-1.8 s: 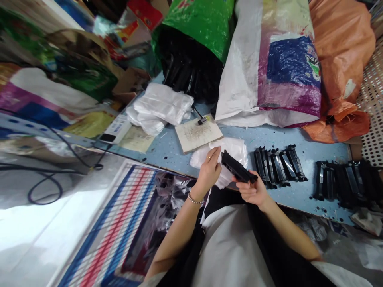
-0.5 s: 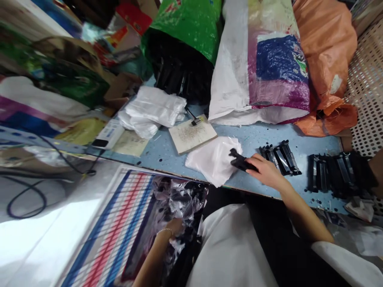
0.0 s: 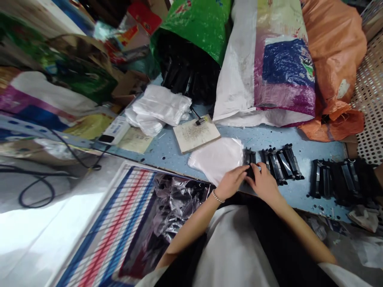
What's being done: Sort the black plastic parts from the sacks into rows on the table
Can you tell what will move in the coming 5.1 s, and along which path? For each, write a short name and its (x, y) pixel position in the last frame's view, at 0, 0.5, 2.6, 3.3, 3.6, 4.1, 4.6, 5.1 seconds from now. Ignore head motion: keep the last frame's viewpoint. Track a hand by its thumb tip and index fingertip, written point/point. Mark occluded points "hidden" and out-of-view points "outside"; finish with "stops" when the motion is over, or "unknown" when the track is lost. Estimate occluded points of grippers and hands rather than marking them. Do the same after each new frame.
bundle of black plastic parts: (267, 162) (267, 162) (260, 168) (238, 171) (238, 168) (247, 178) (220, 185) hidden
bundle of black plastic parts: (278, 166) (278, 166) (278, 166) (278, 166) (278, 166) (278, 166) (278, 166) (266, 166)
small clear plastic bag: hidden hidden hidden (221, 170) (222, 166) (229, 164) (214, 184) hidden
left hand: (241, 170)/(244, 164) (227, 165)/(224, 167) unknown
right hand: (248, 175)/(251, 163) (256, 174)/(255, 166) (263, 179)/(266, 171) (247, 172)/(235, 177) (246, 167)/(231, 173) (250, 173)/(237, 184) (257, 188)/(253, 174) (272, 178)/(275, 167)

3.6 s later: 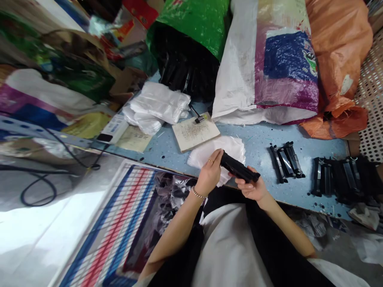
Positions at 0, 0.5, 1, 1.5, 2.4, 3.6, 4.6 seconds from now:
bundle of black plastic parts: (239, 168) (246, 177) (216, 184) hidden hidden hidden hidden
bundle of black plastic parts: (278, 163) (278, 163) (278, 163) (267, 165) (242, 170) hidden hidden
bundle of black plastic parts: (292, 160) (292, 160) (292, 160) (292, 160) (292, 160) (281, 163) (241, 167)
small clear plastic bag: (223, 166) (229, 163) (214, 184) hidden hidden hidden hidden
left hand: (217, 165)/(225, 152) (226, 179)/(236, 166) (211, 213)/(220, 201) unknown
right hand: (246, 167)/(232, 172) (251, 172)/(238, 183) (258, 187)/(253, 173) (273, 177)/(276, 166) (250, 171)/(236, 178) (283, 169)/(273, 166) (249, 168)/(238, 174)

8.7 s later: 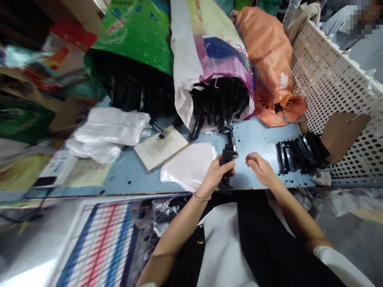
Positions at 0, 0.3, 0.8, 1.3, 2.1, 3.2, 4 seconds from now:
handful of black plastic parts: (227, 163) (229, 162) (224, 169) (231, 155) (210, 164) (227, 159) (228, 169)
left hand: (238, 163)/(235, 160) (236, 156)/(235, 158) (224, 160)/(221, 158) (235, 149)/(236, 148) (214, 156)/(210, 156) (227, 143)/(235, 151) (220, 158)/(217, 153)
right hand: (243, 163)/(242, 166) (238, 159)/(238, 164) (229, 145)/(234, 142) (243, 152)/(241, 159) (225, 148)/(225, 149) (230, 138)/(233, 137) (223, 135)/(228, 134)

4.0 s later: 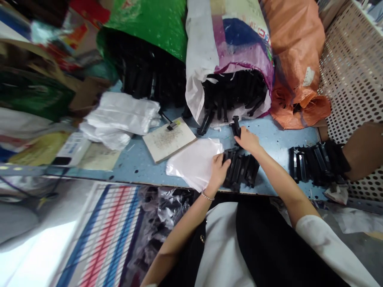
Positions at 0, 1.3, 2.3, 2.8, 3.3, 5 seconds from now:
handful of black plastic parts: (235, 170) (237, 170) (258, 163) stops
bundle of black plastic parts: hidden hidden hidden hidden (224, 141) (225, 171)
right hand: (234, 134)/(239, 133) (247, 170)/(251, 158) (221, 117)/(223, 117) (215, 118)/(218, 116) (233, 158)/(234, 152) (247, 175)/(241, 169)

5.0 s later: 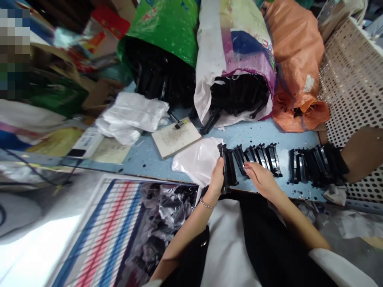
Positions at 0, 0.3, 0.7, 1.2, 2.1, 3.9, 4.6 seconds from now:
bundle of black plastic parts: (227, 167) (227, 167) (198, 142) (227, 139) (217, 169) hidden hidden
bundle of black plastic parts: hidden hidden hidden hidden hidden (234, 131) (223, 135)
small clear plastic bag: hidden hidden (198, 169) (207, 162) (203, 166) (177, 197) hidden
left hand: (221, 157)/(231, 162) (221, 164)/(219, 156) (202, 170)/(195, 164) (207, 160)/(209, 163) (196, 162)/(201, 150) (190, 197)/(188, 196) (203, 157)/(201, 158)
right hand: (249, 171)/(243, 166) (233, 186)/(232, 172) (205, 151)/(204, 155) (231, 149)/(227, 151) (230, 168)/(218, 181) (243, 140)/(234, 138) (226, 138)/(221, 142)

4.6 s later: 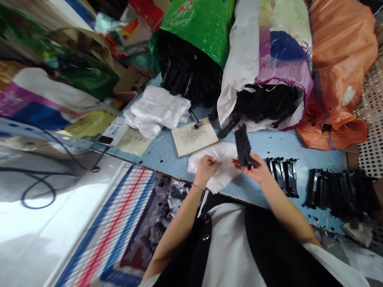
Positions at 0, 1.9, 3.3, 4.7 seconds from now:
bundle of black plastic parts: (271, 169) (255, 149) (236, 177) hidden
bundle of black plastic parts: (281, 175) (281, 175) (281, 175) (254, 161)
right hand: (247, 151)/(241, 154) (255, 158)/(258, 152) (247, 177)/(238, 182) (258, 171)/(263, 160)

